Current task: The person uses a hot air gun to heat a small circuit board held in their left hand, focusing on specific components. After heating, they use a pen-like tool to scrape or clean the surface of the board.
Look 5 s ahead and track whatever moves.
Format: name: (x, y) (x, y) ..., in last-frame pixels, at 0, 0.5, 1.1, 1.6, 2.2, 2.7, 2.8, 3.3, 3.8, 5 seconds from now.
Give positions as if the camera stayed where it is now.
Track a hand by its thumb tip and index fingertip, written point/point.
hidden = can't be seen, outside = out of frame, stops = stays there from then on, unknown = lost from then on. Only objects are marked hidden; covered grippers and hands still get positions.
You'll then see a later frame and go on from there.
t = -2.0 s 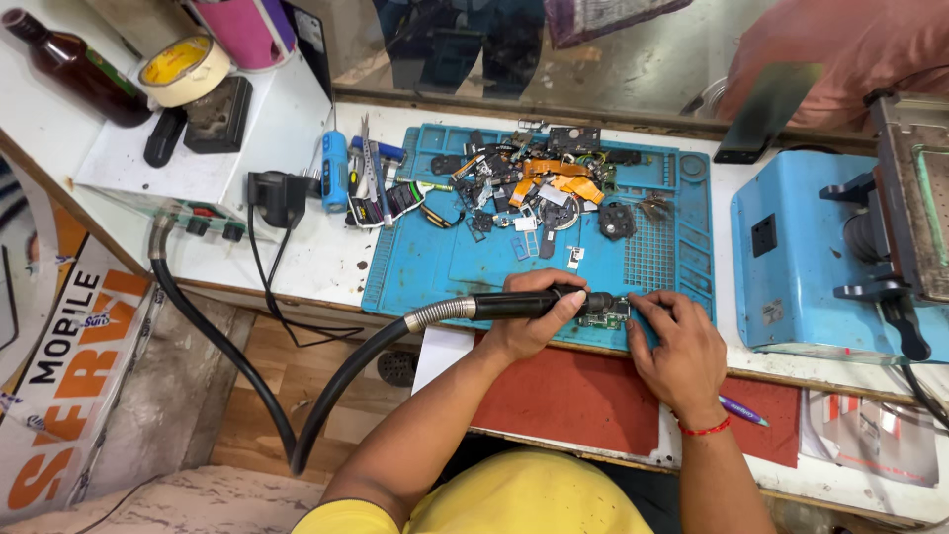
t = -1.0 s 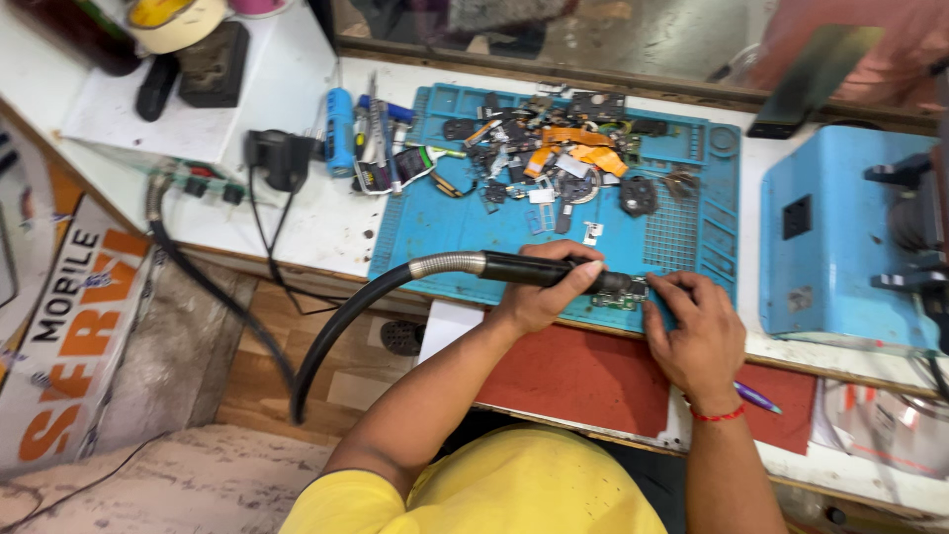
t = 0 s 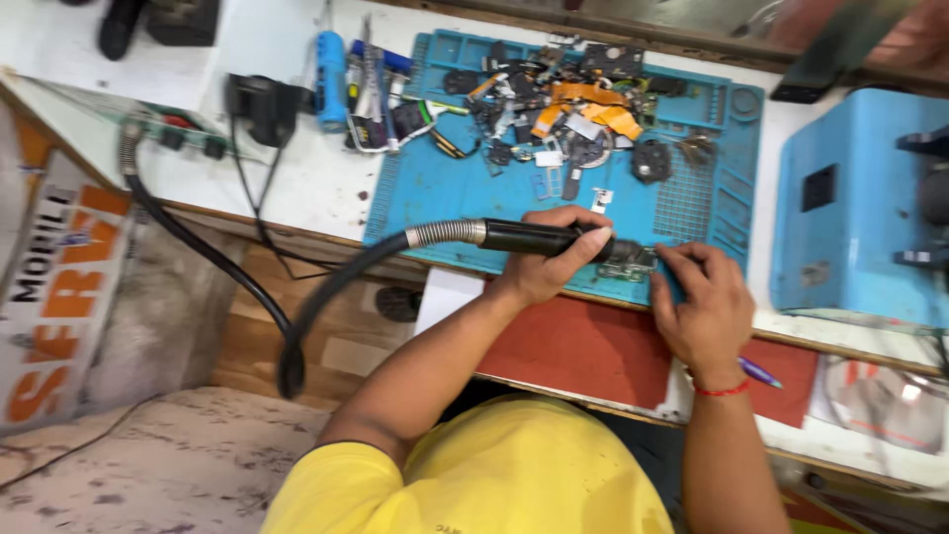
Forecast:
black hot air gun with hose: (526, 239) (504, 240) (525, 248) stops
left hand: (598, 235)/(602, 228) (592, 226)/(595, 225) (607, 251)/(608, 237) (599, 231)/(602, 219) (612, 249)/(613, 236) (602, 228)/(604, 216) (604, 235)/(604, 221) (611, 254)/(613, 236) (603, 234)/(603, 220) (604, 244)/(607, 235)
right hand: (650, 273)/(654, 248) (652, 267)/(656, 243) (649, 266)/(654, 240) (651, 264)/(657, 237) (651, 265)/(655, 237) (656, 261)/(660, 237) (656, 261)/(661, 234) (654, 261)/(660, 224) (653, 264)/(656, 228) (652, 264)/(656, 233)

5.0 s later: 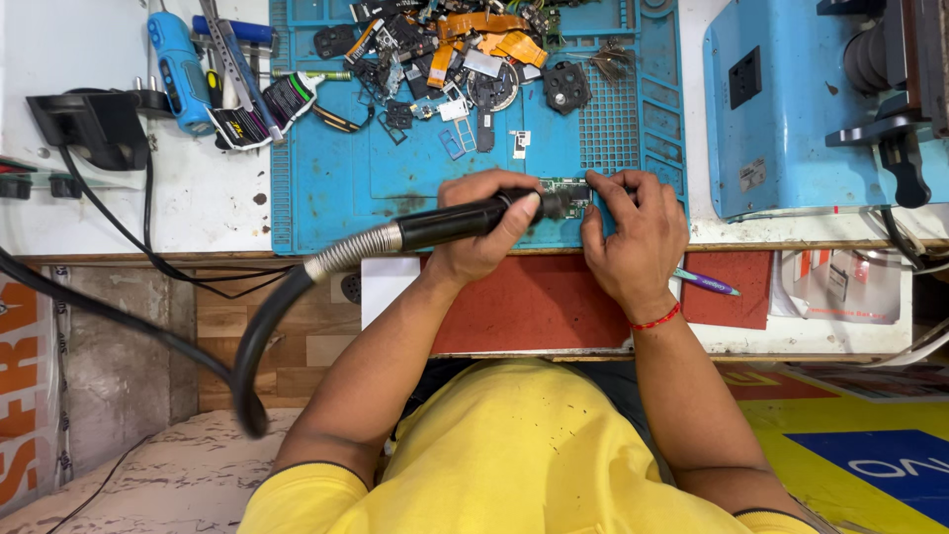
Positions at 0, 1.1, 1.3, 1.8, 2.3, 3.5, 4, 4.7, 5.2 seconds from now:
black hot air gun with hose: (443, 224) (440, 234) (442, 230) (441, 231) (443, 227) (440, 225) (424, 218) (428, 207) (431, 217)
left hand: (533, 203)/(537, 191) (535, 207)/(534, 185) (536, 207)/(538, 187) (527, 193)/(526, 173) (537, 204)/(541, 191) (531, 197)/(534, 187) (518, 187)/(524, 184) (520, 184)/(527, 184) (530, 207)/(537, 195)

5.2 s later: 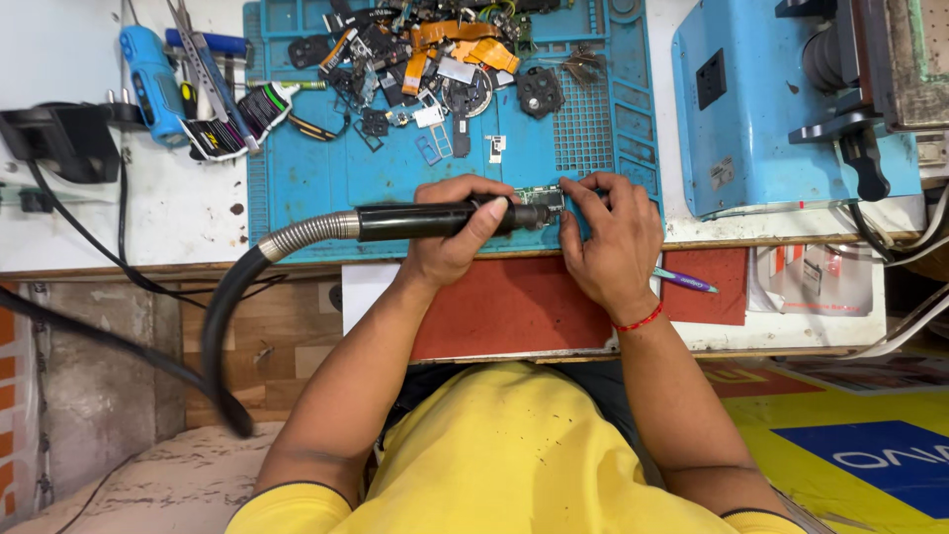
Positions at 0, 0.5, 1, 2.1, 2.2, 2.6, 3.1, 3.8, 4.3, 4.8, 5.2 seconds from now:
black hot air gun with hose: (408, 221) (416, 229) (410, 225) (415, 242) (412, 234) (418, 234) (421, 226) (416, 234) (410, 224) stops

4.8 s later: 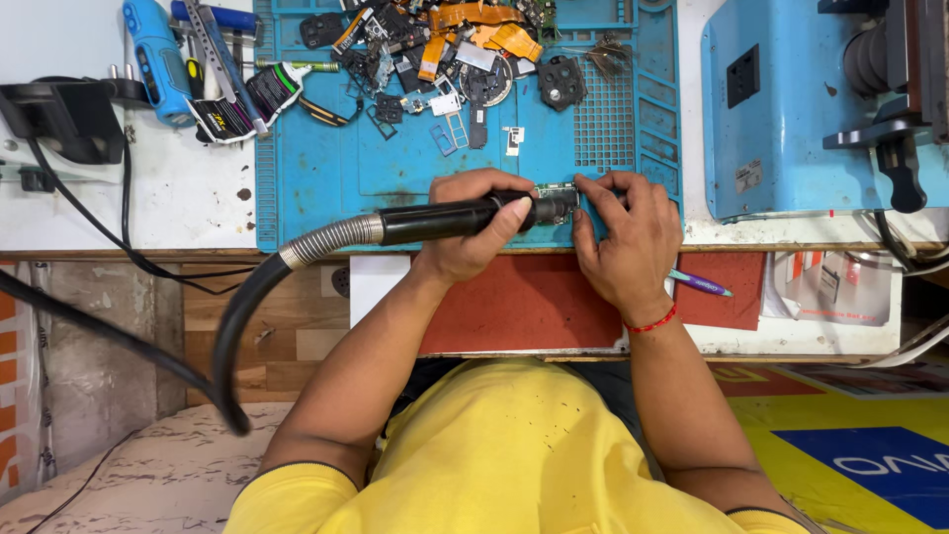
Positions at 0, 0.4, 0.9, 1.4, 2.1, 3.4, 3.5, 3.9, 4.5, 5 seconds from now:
black hot air gun with hose: (429, 221) (423, 217) (418, 222) (426, 218) (425, 215) (430, 219) (410, 216) (423, 226) stops
left hand: (525, 208)/(529, 192) (522, 198)/(529, 184) (513, 190)/(518, 177) (519, 191)/(523, 181) (520, 193)/(526, 182) (524, 204)/(528, 189) (504, 179)/(510, 170) (522, 202)/(529, 189) (521, 200)/(526, 186) (513, 195)/(518, 180)

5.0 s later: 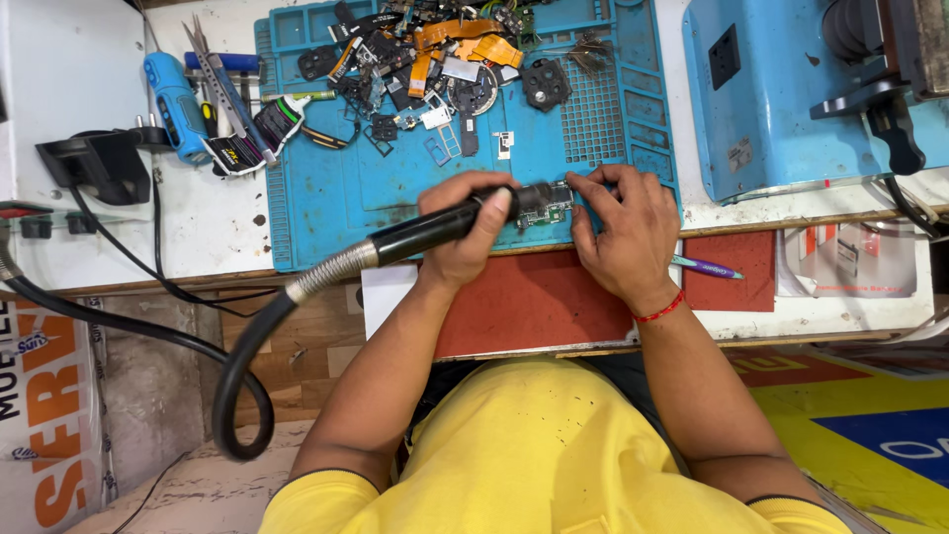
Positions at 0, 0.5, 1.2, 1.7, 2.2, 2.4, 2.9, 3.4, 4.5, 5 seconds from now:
black hot air gun with hose: (417, 236) (413, 230) (418, 230) (408, 219) (406, 222) (411, 226) (422, 229) stops
left hand: (504, 198)/(509, 183) (500, 188)/(506, 177) (493, 179)/(497, 168) (490, 176)/(499, 170) (489, 188)/(505, 186) (487, 185)/(501, 183) (511, 202)/(517, 189) (511, 193)/(512, 180) (504, 188)/(509, 178) (511, 199)/(520, 188)

